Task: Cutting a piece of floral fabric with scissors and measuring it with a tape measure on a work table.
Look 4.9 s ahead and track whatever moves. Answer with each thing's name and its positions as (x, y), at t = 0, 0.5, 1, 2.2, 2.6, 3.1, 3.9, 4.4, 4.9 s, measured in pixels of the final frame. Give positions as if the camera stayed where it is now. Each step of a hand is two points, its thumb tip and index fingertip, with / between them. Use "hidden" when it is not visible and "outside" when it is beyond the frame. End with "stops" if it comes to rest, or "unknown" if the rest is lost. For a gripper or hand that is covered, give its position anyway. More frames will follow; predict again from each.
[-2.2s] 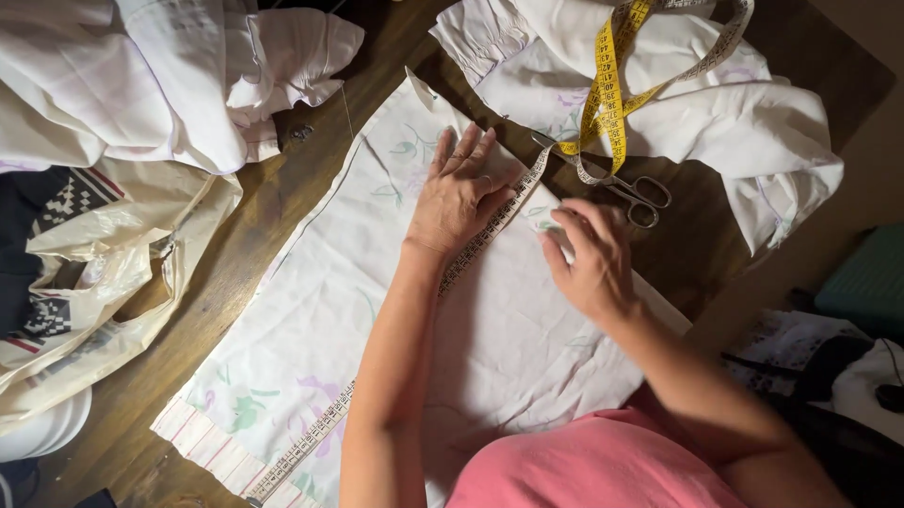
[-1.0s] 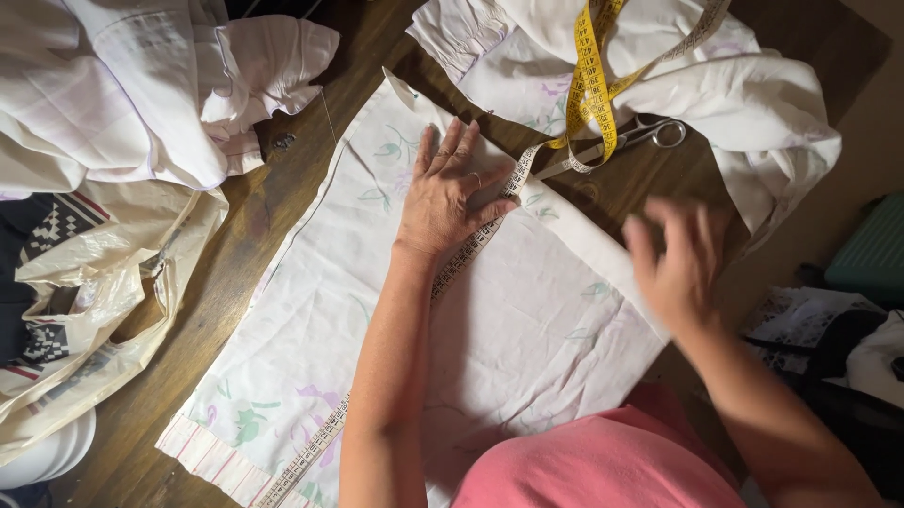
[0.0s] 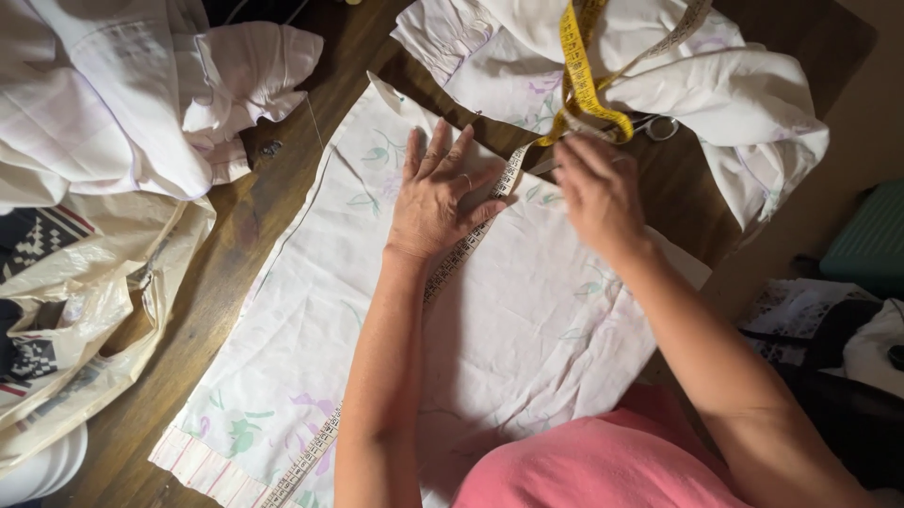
white floral fabric piece: (449, 322) (449, 322) (449, 322) (449, 322) (432, 328) (426, 314) stops
yellow and white tape measure: (513, 169) (516, 165) (515, 166) (508, 170) (503, 169) (509, 168) (488, 193) (464, 230) (474, 223)
left hand: (510, 210)/(498, 169) (507, 204)/(491, 171) (507, 202)/(506, 175) (454, 136)/(389, 81) (477, 133)/(394, 79) (427, 94)/(387, 84) (338, 324)/(283, 309) (278, 498)/outside (273, 476)/(254, 496)
right hand: (559, 166)/(556, 148) (519, 178)/(520, 168) (520, 178)/(523, 160) (512, 180)/(514, 164) (513, 177)/(511, 162) (513, 177)/(513, 160) (507, 166)/(486, 149) (509, 130)/(513, 91) (509, 125)/(521, 105)

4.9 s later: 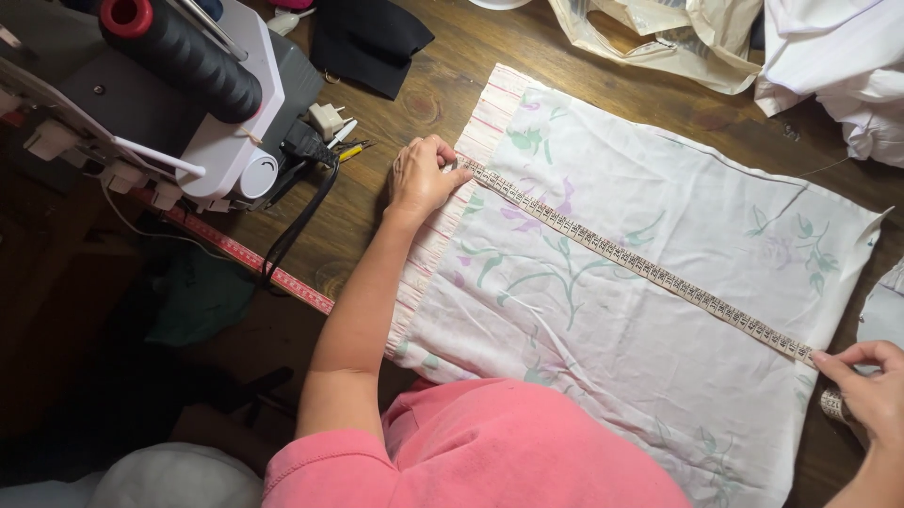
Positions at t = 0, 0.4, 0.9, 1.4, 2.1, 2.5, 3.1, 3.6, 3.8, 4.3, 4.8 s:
white floral fabric piece: (621, 296) (621, 296) (621, 296) (621, 296) (621, 296) (621, 296) (621, 296) (621, 296) (621, 296) (651, 305) (648, 305)
yellow and white tape measure: (770, 336) (784, 298) (777, 294) (792, 285) (790, 291) (790, 293) (822, 311) (811, 310) (789, 309) (871, 334) (843, 324)
left hand: (469, 174)/(451, 160) (464, 134)/(452, 127) (523, 174)/(503, 132) (545, 190)/(518, 141) (544, 191)/(505, 140) (543, 193)/(512, 141) (553, 194)/(542, 147) (542, 174)/(519, 130) (591, 162)/(584, 115) (832, 333)/(866, 315) (831, 319)/(860, 315)
right hand: (815, 351)/(842, 361) (837, 318)/(846, 308) (832, 313)/(836, 310) (856, 315)/(865, 310) (855, 322)/(861, 319) (832, 318)/(853, 309) (850, 329)/(881, 320) (836, 319)/(849, 325) (838, 321)/(852, 324) (861, 329)/(895, 313) (822, 355)/(832, 343)

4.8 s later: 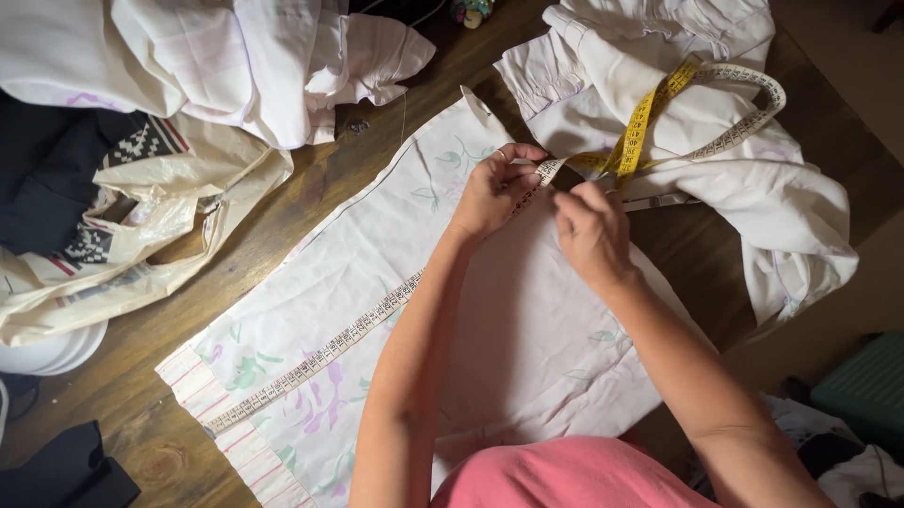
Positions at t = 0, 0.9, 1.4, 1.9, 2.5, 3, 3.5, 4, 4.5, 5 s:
white floral fabric piece: (463, 313) (465, 318) (457, 321) (457, 321) (457, 321) (457, 321) (457, 321) (457, 321) (448, 317) (444, 306)
left hand: (537, 181)/(542, 158) (531, 184)/(519, 141) (531, 187)/(527, 151) (530, 187)/(534, 159) (531, 196)/(529, 170) (541, 205)/(536, 179) (541, 206)/(538, 183) (526, 170)/(516, 171) (474, 106)/(467, 103) (459, 107)/(463, 99)
right hand: (563, 207)/(556, 196) (548, 213)/(548, 208) (553, 182)/(566, 143) (558, 188)/(562, 165) (559, 188)/(565, 165) (564, 187)/(571, 168) (565, 183)/(566, 163) (560, 186)/(556, 168) (555, 189)/(566, 170) (555, 183)/(567, 171)

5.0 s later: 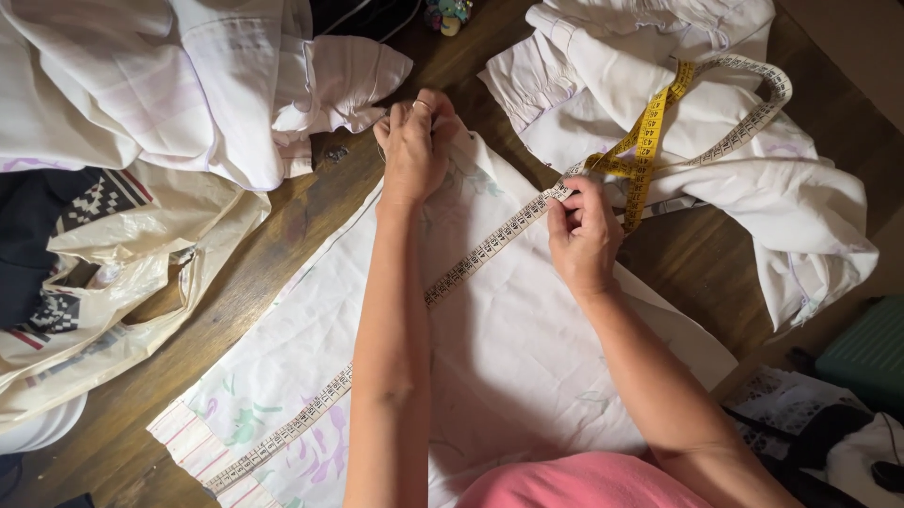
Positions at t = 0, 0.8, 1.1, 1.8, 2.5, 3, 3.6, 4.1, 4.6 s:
left hand: (444, 124)/(447, 115) (500, 145)/(508, 139) (537, 190)/(542, 191) (537, 201)/(537, 190) (538, 201)/(538, 190) (539, 200)/(538, 189) (539, 200)/(543, 186) (535, 200)/(533, 190) (516, 165)/(515, 157)
right hand: (553, 198)/(566, 185) (560, 199)/(565, 185) (560, 200)/(569, 183) (560, 207)/(575, 193) (549, 248)/(548, 229) (560, 218)/(567, 207) (554, 214)/(553, 211) (558, 215)/(550, 209) (576, 237)/(553, 215)

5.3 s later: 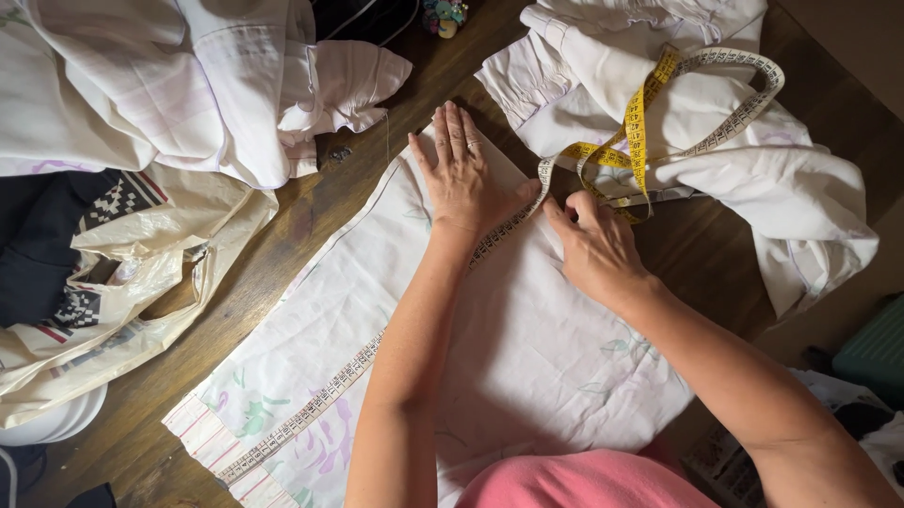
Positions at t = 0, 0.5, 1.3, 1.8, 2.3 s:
yellow and white tape measure: (545, 175) (545, 175) (545, 175) (545, 175) (541, 210)
left hand: (535, 188)/(463, 110) (542, 196)/(459, 108) (541, 191)/(452, 104) (540, 194)/(459, 106) (535, 202)/(481, 99)
right hand: (578, 237)/(545, 201) (566, 179)/(572, 167) outside (521, 41)/(521, 66) (549, 196)/(559, 200)

